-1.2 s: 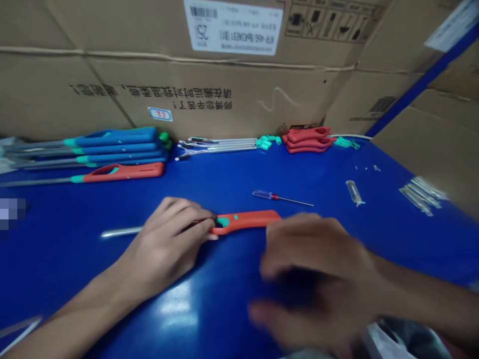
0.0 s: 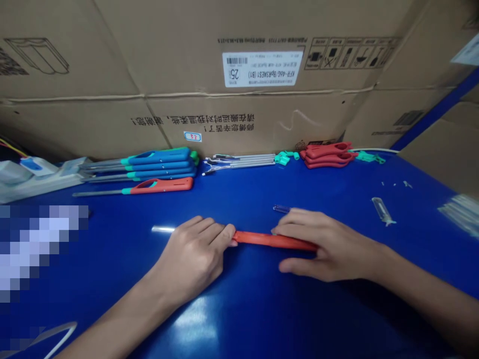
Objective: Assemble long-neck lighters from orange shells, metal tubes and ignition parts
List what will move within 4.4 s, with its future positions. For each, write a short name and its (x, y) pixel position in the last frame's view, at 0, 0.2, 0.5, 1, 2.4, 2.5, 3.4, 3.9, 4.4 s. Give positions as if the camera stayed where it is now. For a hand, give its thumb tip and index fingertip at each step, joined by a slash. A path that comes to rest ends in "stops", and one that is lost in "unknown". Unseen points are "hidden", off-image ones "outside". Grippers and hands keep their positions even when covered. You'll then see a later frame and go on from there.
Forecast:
orange long-neck lighter: (239, 237) (248, 243) (257, 244) (255, 242) (252, 232) (253, 221) (255, 205) (255, 207) (256, 214)
small green plastic collar: hidden hidden hidden (284, 165) (203, 199) (195, 191) (186, 185) (194, 193) (197, 204)
left hand: (228, 233)/(233, 236) (237, 240)/(240, 242) (250, 245)/(253, 241) (245, 244)/(253, 240) (200, 204)/(206, 199) (192, 197)/(199, 192) (187, 188)/(190, 182) (196, 197)/(200, 187) (199, 206)/(204, 204)
right hand: (282, 252)/(275, 232) (304, 178)/(298, 177) (280, 167)/(282, 159) (276, 169)/(277, 161) (276, 252)/(280, 242) (276, 242)/(279, 233) (275, 229)/(277, 221) (275, 231)/(276, 222) (274, 236)/(273, 224)

